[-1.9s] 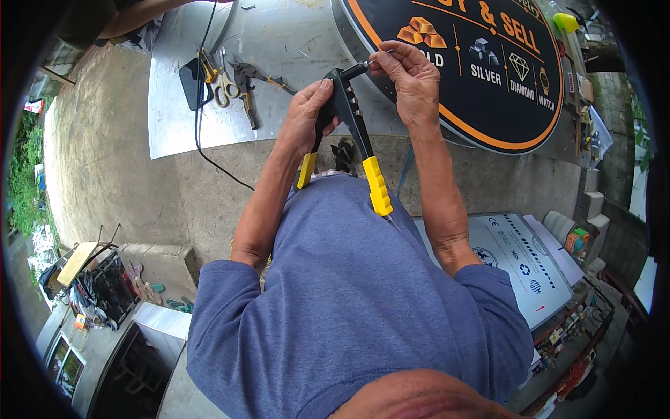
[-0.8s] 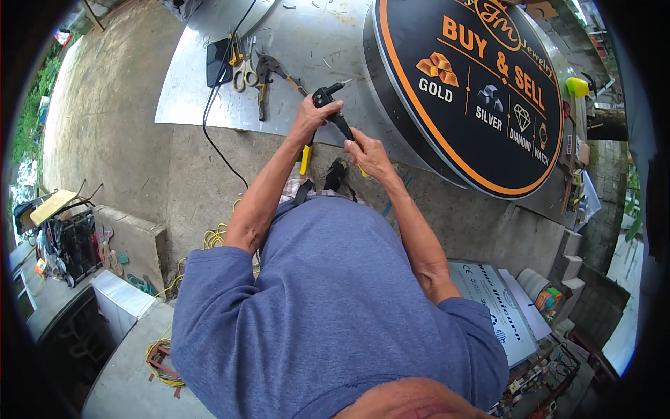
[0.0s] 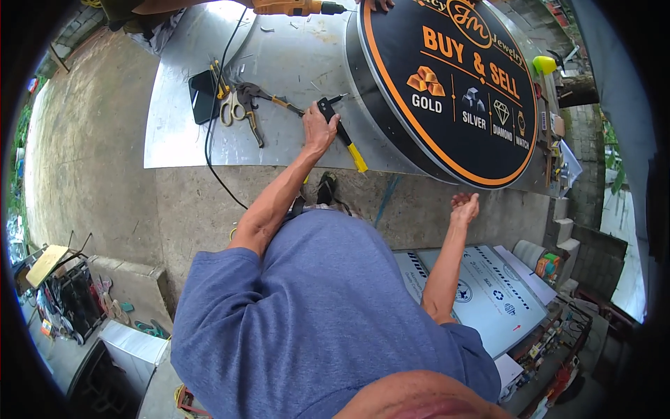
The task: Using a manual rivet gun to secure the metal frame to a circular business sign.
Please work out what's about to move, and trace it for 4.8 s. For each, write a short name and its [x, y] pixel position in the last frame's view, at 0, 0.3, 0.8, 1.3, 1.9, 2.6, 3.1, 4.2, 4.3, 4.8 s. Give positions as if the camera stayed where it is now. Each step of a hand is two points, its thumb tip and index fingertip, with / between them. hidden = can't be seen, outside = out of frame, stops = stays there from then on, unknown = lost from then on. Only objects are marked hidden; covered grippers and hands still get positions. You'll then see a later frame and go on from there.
left hand: [338, 116]/[317, 102] [340, 121]/[321, 106] [343, 111]/[327, 94] [368, 41]/[363, 29] [367, 34]/[362, 30] [365, 34]/[363, 33] [364, 33]/[363, 36] [345, 68]/[341, 71] [327, 100]/[317, 91] [319, 135]/[308, 111]
right hand: [474, 193]/[464, 192] [491, 187]/[482, 188] [491, 187]/[481, 187] [498, 191]/[489, 187] [496, 193]/[488, 188] [496, 192]/[489, 187] [496, 192]/[488, 189] [495, 199]/[490, 196] [482, 200]/[477, 198] [350, 158]/[355, 150]

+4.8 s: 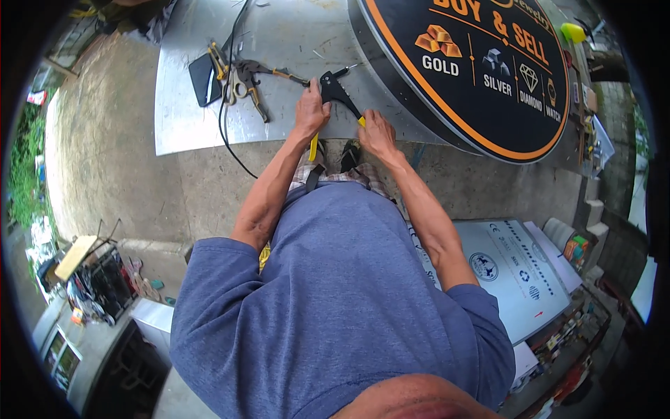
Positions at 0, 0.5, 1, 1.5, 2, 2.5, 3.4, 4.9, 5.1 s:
black rivet gun with yellow handles: [334, 96] [295, 83] [256, 43] [271, 17] outside outside outside outside outside
left hand: [327, 104]/[313, 80] [287, 69]/[314, 57] [281, 40]/[317, 42] [297, 10]/[323, 19] outside outside outside outside/[349, 5] outside/[345, 6]
right hand: [362, 127]/[367, 117] [362, 108]/[362, 104] [312, 31]/[309, 8] [411, 75]/[407, 82] [421, 144]/[416, 150] [416, 164]/[412, 170] [414, 167]/[410, 171] [303, 44]/[352, 10] [293, 43]/[350, 8]

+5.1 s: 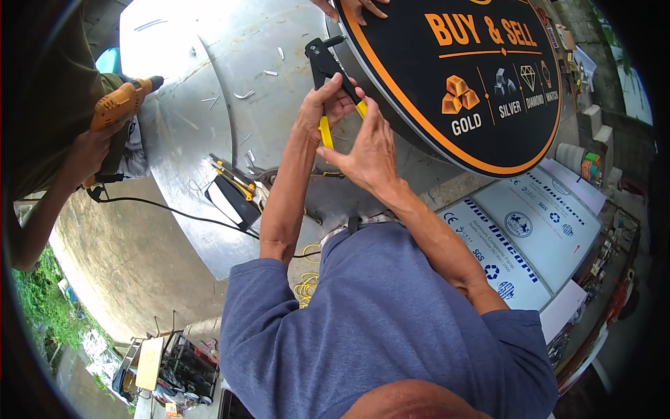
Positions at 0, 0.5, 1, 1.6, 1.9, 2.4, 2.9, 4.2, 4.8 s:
left hand: [334, 75]/[352, 83] [353, 74]/[355, 89] [302, 100]/[317, 85] [324, 87]/[351, 88] [334, 90]/[354, 90] [349, 85]/[345, 100] [311, 104]/[320, 85] [335, 79]/[343, 84] [354, 79]/[345, 92]
right hand: [323, 155]/[368, 95] [349, 148]/[369, 115] [365, 122]/[372, 114] [337, 129]/[353, 123] [353, 109]/[326, 135] [337, 119]/[322, 131] [348, 127]/[351, 124] [342, 120]/[306, 133] [335, 119]/[333, 130]

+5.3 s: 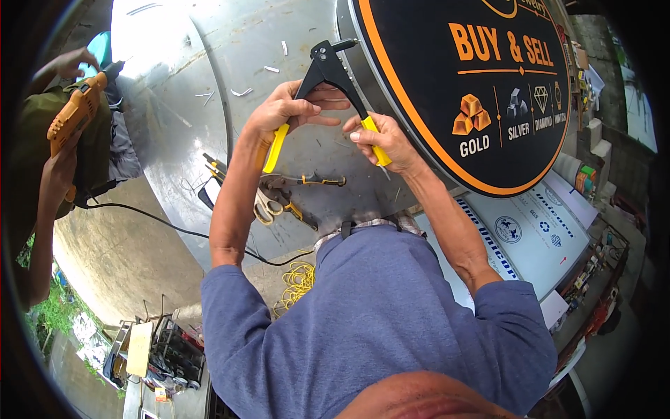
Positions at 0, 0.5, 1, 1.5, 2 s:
black rivet gun with yellow handles: [327, 73] [326, 72] [315, 78] [331, 128] [347, 143]
left hand: [315, 107]/[334, 86] [335, 81]/[350, 89] [342, 81]/[336, 100] [322, 141]/[327, 140] [336, 155]/[350, 146]
right hand: [352, 136]/[348, 132] [347, 129]/[296, 135] [322, 142]/[322, 143] [364, 180]/[370, 168] [382, 200]/[389, 176]

